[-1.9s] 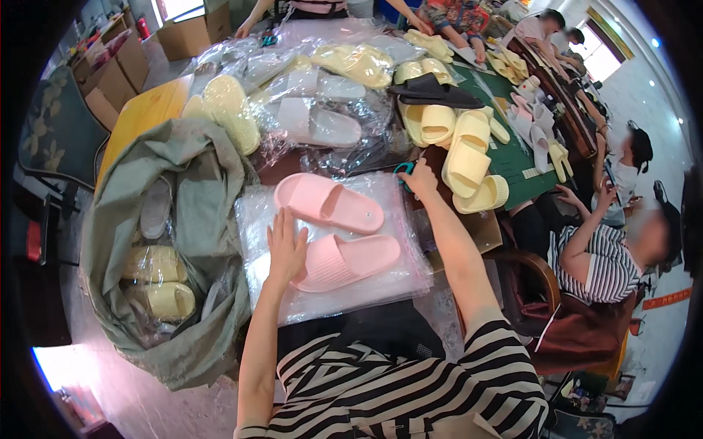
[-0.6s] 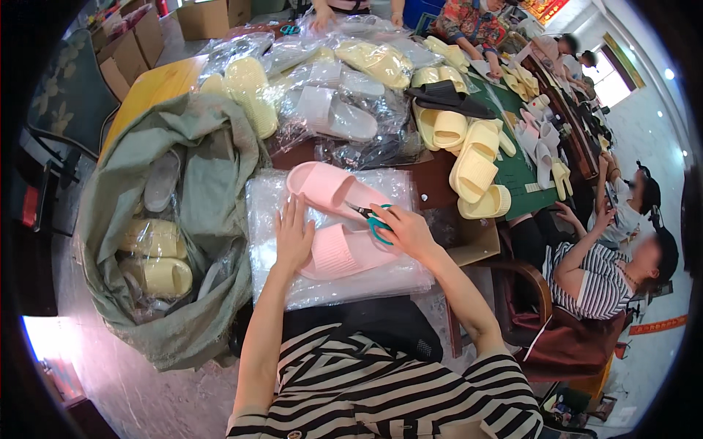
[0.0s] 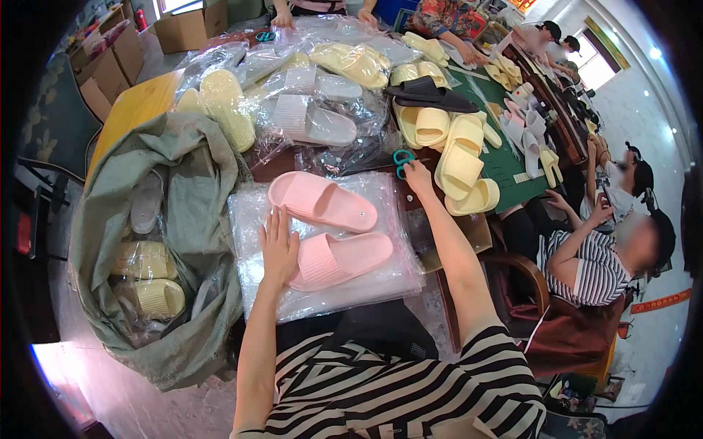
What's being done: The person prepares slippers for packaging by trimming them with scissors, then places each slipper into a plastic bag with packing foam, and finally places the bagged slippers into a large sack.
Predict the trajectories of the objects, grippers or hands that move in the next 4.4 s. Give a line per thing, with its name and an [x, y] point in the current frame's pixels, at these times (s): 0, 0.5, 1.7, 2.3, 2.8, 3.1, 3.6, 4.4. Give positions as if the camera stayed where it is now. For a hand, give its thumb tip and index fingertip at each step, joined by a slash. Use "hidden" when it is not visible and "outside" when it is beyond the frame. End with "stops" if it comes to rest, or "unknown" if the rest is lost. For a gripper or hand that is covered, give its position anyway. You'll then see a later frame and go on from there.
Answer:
small white tag: [358, 215] hidden [387, 196] [408, 198] stops
right hand: [405, 163]/[410, 164] [361, 214]/[363, 211] [383, 199]/[383, 197] [410, 194]/[413, 194] [407, 202]/[407, 201] [382, 224]/[379, 214] [427, 227]/[419, 223] [313, 194]/[310, 193]

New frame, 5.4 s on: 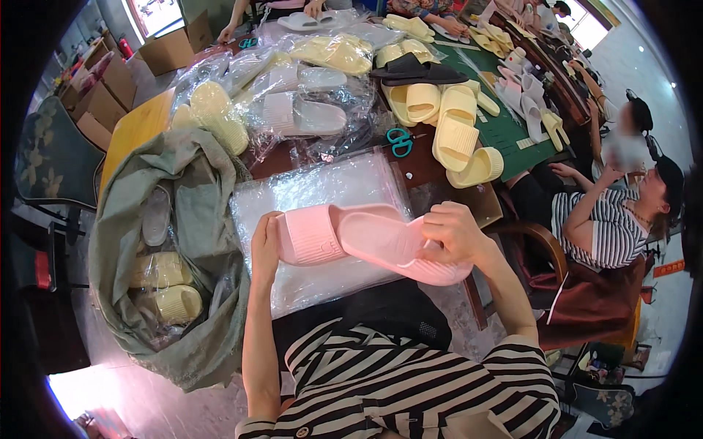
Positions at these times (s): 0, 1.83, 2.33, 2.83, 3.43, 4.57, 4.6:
pink slipper: [404, 246] [398, 263] [500, 201] [484, 175] [471, 150] hidden hidden
pink slipper: [330, 233] [359, 241] [485, 216] [471, 188] [460, 162] hidden hidden
left hand: [272, 218]/[283, 218] [282, 208]/[306, 204] [293, 237]/[301, 233] [298, 244]/[303, 238] [297, 248]/[301, 241] [309, 241]/[299, 214] [314, 244]/[304, 216]
right hand: [417, 255]/[437, 238] [433, 268]/[414, 246] [488, 231]/[500, 220] [474, 200]/[482, 194] [462, 171]/[470, 168] [399, 155]/[398, 138] [401, 155]/[400, 137]

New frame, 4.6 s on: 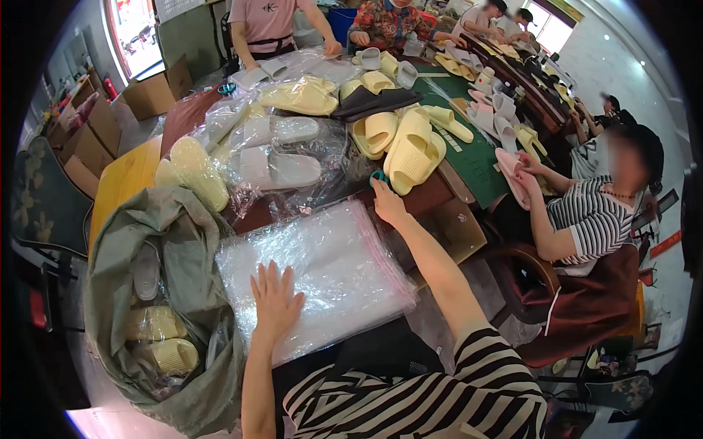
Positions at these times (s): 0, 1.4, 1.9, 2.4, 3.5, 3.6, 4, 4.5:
teal-handled scissors: [378, 178] [364, 203] stops
left hand: [298, 296]/[285, 271] [309, 271]/[310, 245] [317, 251]/[318, 227] [318, 254]/[317, 229] [316, 253]/[315, 232] [317, 253]/[316, 232] [316, 258]/[315, 234] [317, 259]/[315, 236]
right hand: [374, 199]/[372, 181] [332, 257]/[319, 235] [331, 258]/[321, 235] [430, 116]/[429, 120] [433, 77]/[441, 70] [446, 78]/[456, 73] [456, 75]/[465, 68] [453, 77]/[466, 74]

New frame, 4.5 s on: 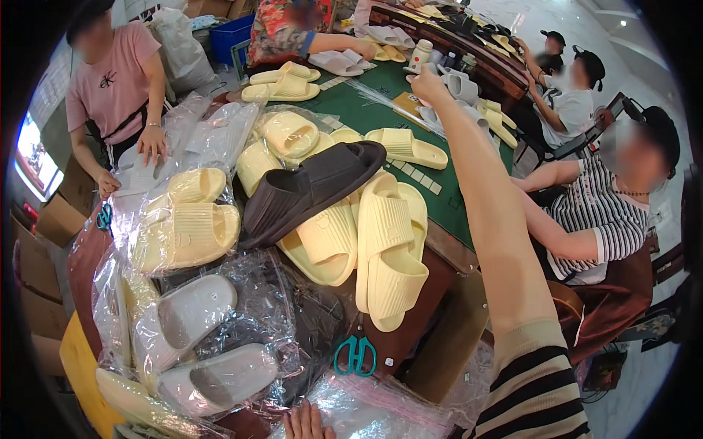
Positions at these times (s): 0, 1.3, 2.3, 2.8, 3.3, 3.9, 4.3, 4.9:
left hand: [330, 427]/[314, 407] [329, 424]/[314, 405] [327, 425]/[310, 405] [325, 430]/[307, 410] [329, 426]/[321, 409] [325, 424]/[314, 412] [328, 426]/[318, 417] [329, 437]/[319, 424]
right hand: [408, 76]/[424, 66] [403, 92]/[420, 72] [389, 114]/[405, 99] [387, 122]/[390, 111] [408, 120]/[408, 113] [416, 135]/[412, 132] [393, 156]/[390, 151] [466, 176]/[450, 179]

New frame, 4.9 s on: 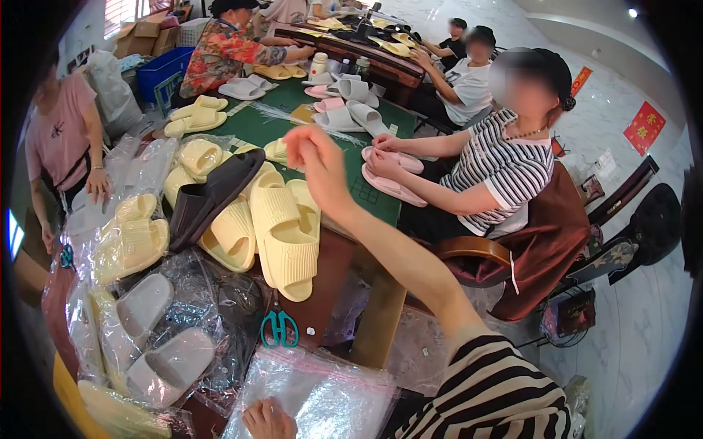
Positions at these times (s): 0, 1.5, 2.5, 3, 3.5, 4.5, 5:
small red-labelled bottle: hidden hidden [260, 110] [303, 410] outside outside outside
small black bottle cap: hidden hidden [258, 95] [286, 416] outside [285, 437] [284, 435]
left hand: [283, 412]/[270, 399] [286, 410]/[272, 397] [292, 412]/[273, 396] [306, 420]/[273, 401] [296, 434]/[278, 427] [305, 432]/[295, 426] [295, 435]/[285, 435]
right hand: [308, 143]/[297, 149] [291, 117]/[291, 112] [254, 120]/[256, 115] [309, 417]/[293, 406] outside outside/[295, 436] [287, 316]/[276, 319]

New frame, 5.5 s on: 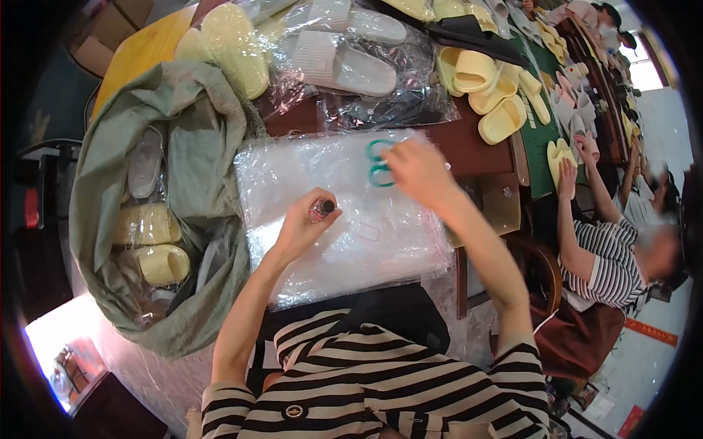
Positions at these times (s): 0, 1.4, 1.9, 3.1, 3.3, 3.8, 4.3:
teal-handled scissors: [384, 164] [370, 213] stops
small red-labelled bottle: [320, 211] [331, 276] [335, 288] [268, 204] [293, 204] [348, 191] [336, 203]
small black bottle cap: [328, 206] [394, 285] [361, 284] hidden hidden hidden hidden
left hand: [337, 213]/[331, 207] [365, 285]/[366, 256] [368, 291]/[365, 257] [299, 202]/[293, 199] [322, 208]/[313, 203] [369, 195]/[351, 190] [359, 211]/[342, 198]
right hand: [398, 170]/[389, 155] [396, 294]/[394, 281] [371, 288]/[370, 283] [484, 280]/[405, 240] [479, 284]/[401, 241] [321, 361]/[287, 357] [529, 290]/[528, 212]

